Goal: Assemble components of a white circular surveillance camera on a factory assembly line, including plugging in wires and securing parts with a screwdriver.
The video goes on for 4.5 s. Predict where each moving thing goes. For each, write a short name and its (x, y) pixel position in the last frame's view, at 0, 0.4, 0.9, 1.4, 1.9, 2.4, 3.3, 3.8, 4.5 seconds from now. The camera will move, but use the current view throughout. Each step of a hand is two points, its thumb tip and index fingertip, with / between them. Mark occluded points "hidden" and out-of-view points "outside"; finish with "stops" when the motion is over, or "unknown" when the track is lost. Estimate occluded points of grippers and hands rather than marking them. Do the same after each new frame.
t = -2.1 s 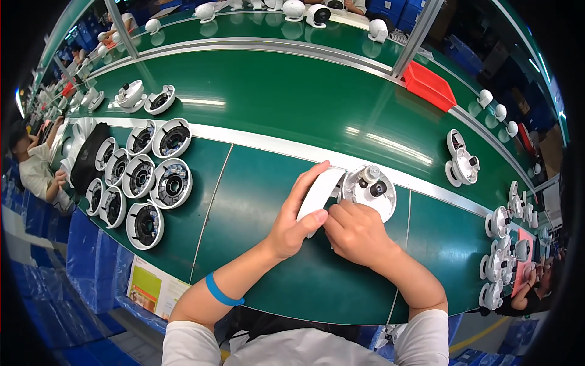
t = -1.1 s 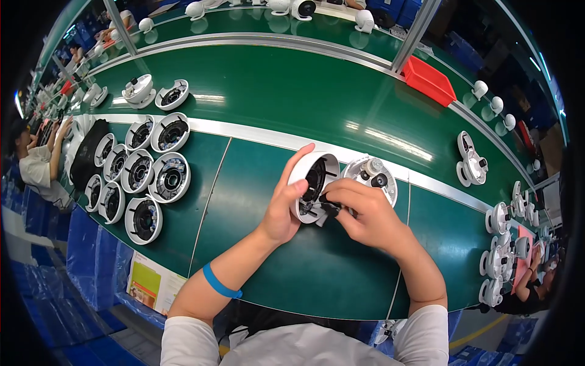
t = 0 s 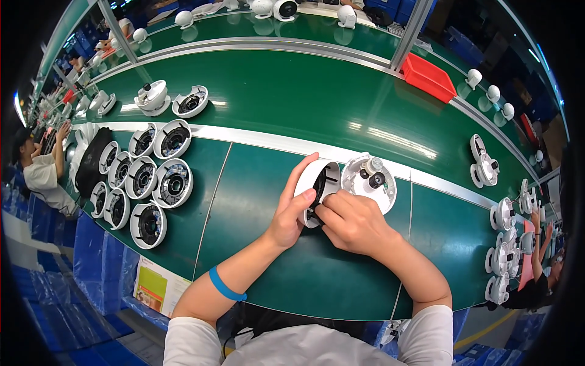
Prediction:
white round camera cover: (316, 191) (325, 191) (333, 202) (320, 185) (339, 189) (343, 190) (352, 71) (379, 87) (379, 87)
white camera base with lenses: (369, 185) (369, 185) (369, 185) (369, 185) (369, 185) (369, 185) (359, 105) (376, 115) (376, 115)
white round camera cover: (190, 102) (190, 102) (190, 102) (190, 102) (190, 102) (190, 102) (211, 134) (149, 151) (213, 184)
white camera base with lenses: (153, 98) (153, 98) (153, 98) (153, 98) (153, 98) (153, 98) (153, 98) (158, 88) (325, 152)
left hand: (311, 192)/(316, 155) (326, 206)/(322, 158) (333, 222)/(334, 166) (290, 165)/(319, 157) (327, 191)/(321, 153) (326, 188)/(329, 159) (250, 149)/(238, 136) (179, 149)/(191, 140) (244, 162)/(256, 150)
right hand: (327, 220)/(325, 213) (328, 224)/(331, 219) (330, 217)/(332, 206) (353, 194)/(346, 182) (335, 220)/(335, 214) (341, 218)/(342, 215) (357, 95)/(371, 83) (203, 104)/(205, 86) (334, 176)/(319, 169)

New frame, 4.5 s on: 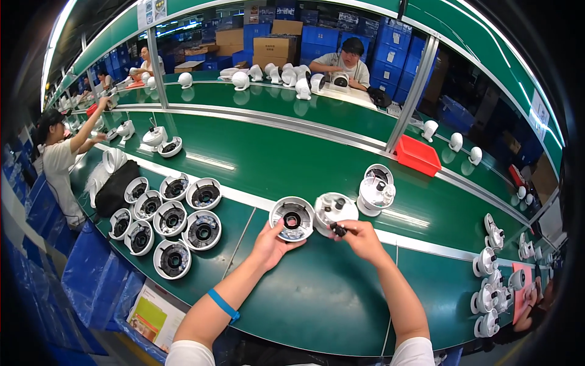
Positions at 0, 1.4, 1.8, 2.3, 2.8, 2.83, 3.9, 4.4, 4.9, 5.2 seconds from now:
white round camera cover: (292, 219) (308, 242) (314, 242) (321, 247) (314, 243) (315, 243) (321, 243) (318, 243) (321, 247) (322, 248)
white camera base with lenses: (335, 214) (358, 244) stops
left hand: (279, 218)/(285, 211) (298, 230)/(312, 220) (317, 250)/(316, 223) (325, 260)/(320, 226) (309, 239)/(313, 219) (309, 239)/(313, 219) (328, 249)/(320, 220) (320, 238)/(317, 218) (320, 235)/(321, 220) (330, 240)/(327, 221)
right hand: (338, 231)/(329, 226) (323, 264)/(322, 256) (324, 265)/(324, 259) (328, 258)/(324, 254) (330, 259)/(324, 250) (330, 259)/(324, 250) (327, 266)/(331, 261) (337, 254)/(331, 244) (337, 255)/(334, 246) (334, 262)/(334, 256)

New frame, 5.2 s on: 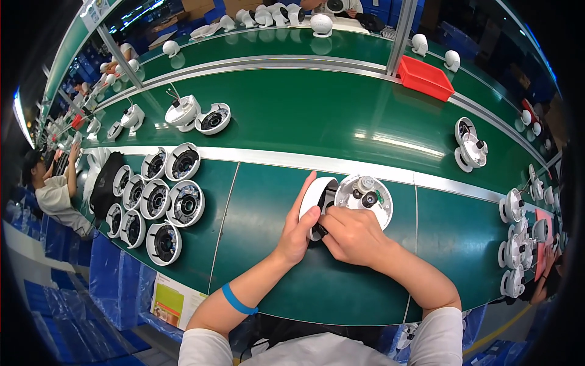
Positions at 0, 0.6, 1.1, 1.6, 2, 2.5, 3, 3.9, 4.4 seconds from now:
white round camera cover: (318, 207) (319, 202) (334, 127) (366, 101) (379, 109) stops
white camera base with lenses: (364, 201) (364, 201) (357, 158) (374, 130) (390, 138) stops
white round camera cover: (213, 119) (213, 119) (213, 119) (211, 128) (202, 154) (198, 217) (244, 221) (292, 205) (289, 203)
white camera base with lenses: (183, 112) (183, 112) (183, 112) (183, 112) (183, 112) (142, 133) (323, 219) (361, 201) (361, 201)
left hand: (316, 206)/(314, 175) (306, 196)/(313, 175) (279, 134)/(275, 132) (236, 140)/(227, 133) (245, 182)/(232, 163) (221, 187)/(224, 173) (254, 189)/(257, 193) (286, 189)/(314, 183) (306, 216)/(309, 171)
right hand: (328, 232)/(327, 225) (344, 225)/(338, 217) (357, 153)/(353, 141) (336, 106)/(346, 90) (199, 106)/(200, 100) (189, 113)/(190, 105) (354, 208)/(333, 191) (336, 228)/(329, 216) (326, 229)/(322, 220)

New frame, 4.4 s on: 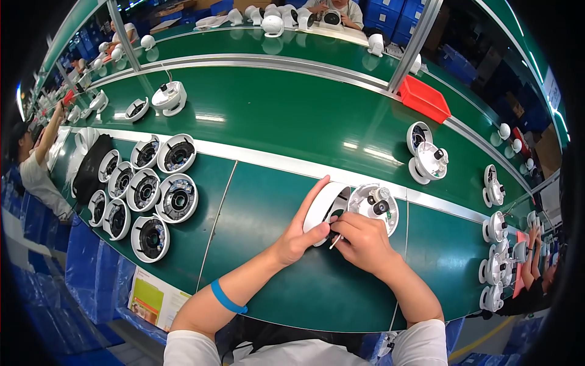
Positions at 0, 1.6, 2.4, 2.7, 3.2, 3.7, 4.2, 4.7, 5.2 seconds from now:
white round camera cover: (326, 211) (332, 216) (332, 213) (329, 211) (336, 214) (333, 208) (342, 210) (349, 212) (352, 213)
left hand: (327, 224)/(327, 179) (328, 232)/(333, 183) (328, 225)/(329, 180) (324, 219)/(328, 180) (339, 237)/(331, 183) (324, 211)/(325, 176) (316, 192)/(326, 175) (341, 212)/(337, 181) (333, 207)/(334, 182)
right hand: (337, 238)/(336, 228) (345, 236)/(340, 224) (335, 243)/(333, 230) (339, 242)/(336, 230) (333, 250)/(338, 239) (349, 228)/(343, 215) (354, 226)/(351, 216) (347, 240)/(347, 235) (357, 236)/(358, 231)

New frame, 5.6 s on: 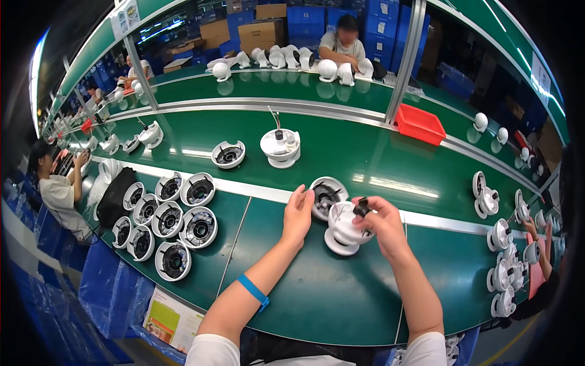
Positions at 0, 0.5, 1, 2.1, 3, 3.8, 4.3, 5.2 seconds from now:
white round camera cover: (327, 197) (355, 140) (404, 169) stops
white camera base with lenses: (349, 227) (355, 162) (396, 184) stops
white round camera cover: (229, 155) (229, 155) (237, 158) (315, 220) (310, 226) (310, 227) stops
white camera base with lenses: (281, 147) (281, 147) (292, 150) (383, 217) (368, 220) (363, 229) stops
left hand: (308, 192)/(305, 187) (243, 161)/(246, 157) (250, 162)/(242, 165) (289, 204)/(318, 205) (289, 210)/(318, 209) (292, 213)/(319, 211) (291, 214)/(318, 211) (298, 225)/(317, 211)
right hand: (363, 215)/(355, 204) (353, 145)/(357, 134) (297, 146)/(303, 134) (361, 221)/(351, 214) (358, 229)/(341, 217) (354, 230)/(342, 221) (350, 233)/(342, 224) (327, 254)/(324, 244)

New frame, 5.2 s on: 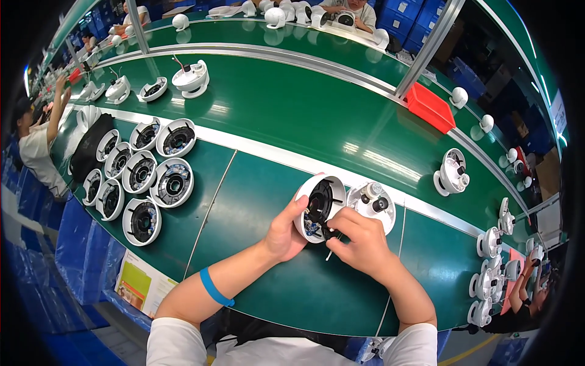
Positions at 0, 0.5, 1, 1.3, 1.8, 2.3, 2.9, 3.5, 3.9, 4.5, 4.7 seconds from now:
white round camera cover: (320, 208) (322, 209) (331, 214) (337, 216) (322, 203) (331, 211) (337, 213) (323, 202) (324, 203) (332, 213) (334, 214)
left hand: (304, 196)/(327, 181) (319, 215)/(323, 177) (329, 234)/(337, 184) (336, 239)/(339, 184) (307, 189)/(326, 171) (322, 204)/(332, 174) (336, 223)/(333, 176) (295, 175)/(332, 177) (303, 176)/(326, 169) (327, 200)/(335, 177) (333, 207)/(337, 178)
right hand: (332, 237)/(331, 225) (333, 237)/(330, 229) (336, 230)/(332, 225) (340, 231)/(337, 226) (350, 247)/(339, 234) (338, 244)/(336, 232) (336, 247)/(340, 242) (357, 222)/(352, 206) (355, 229)/(347, 214) (351, 231)/(348, 219) (340, 245)/(342, 232)

